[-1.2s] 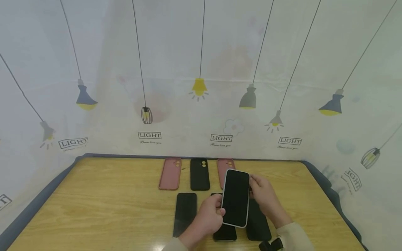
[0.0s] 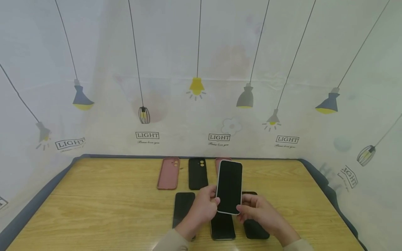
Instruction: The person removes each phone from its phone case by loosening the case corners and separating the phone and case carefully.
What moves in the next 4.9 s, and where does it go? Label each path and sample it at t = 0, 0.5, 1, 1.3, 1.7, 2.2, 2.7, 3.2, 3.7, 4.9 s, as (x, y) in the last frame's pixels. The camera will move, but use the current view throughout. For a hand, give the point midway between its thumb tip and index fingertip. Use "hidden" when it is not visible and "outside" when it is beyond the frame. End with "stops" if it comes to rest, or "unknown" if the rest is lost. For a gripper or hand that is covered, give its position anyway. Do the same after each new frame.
black-screen smartphone: (229, 188) (233, 190) (233, 191) (232, 191) (232, 191) (230, 191) (227, 187) (229, 187) (231, 186) (237, 185)
right hand: (233, 200) (233, 204) (233, 206) (234, 207) (233, 207) (232, 207) (234, 212) (233, 210) (232, 208) (245, 203)

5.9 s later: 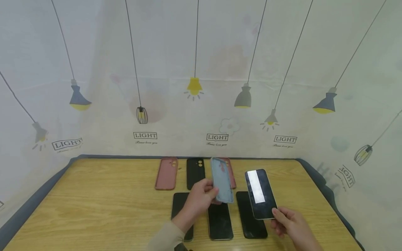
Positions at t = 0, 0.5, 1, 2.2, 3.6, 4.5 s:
black-screen smartphone: (261, 194) (274, 200) (280, 205) (284, 214) stops
light blue phone case: (222, 181) (227, 176) (233, 172) (241, 169) (245, 171) (248, 172)
left hand: (218, 183) (223, 178) (228, 174) (235, 173) (241, 174) (245, 176)
right hand: (268, 209) (281, 214) (288, 219) (294, 229) (293, 210) (280, 196)

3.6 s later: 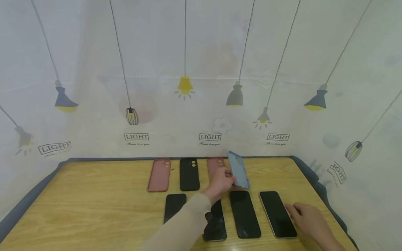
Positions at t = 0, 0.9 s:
right hand: (286, 208) (273, 194)

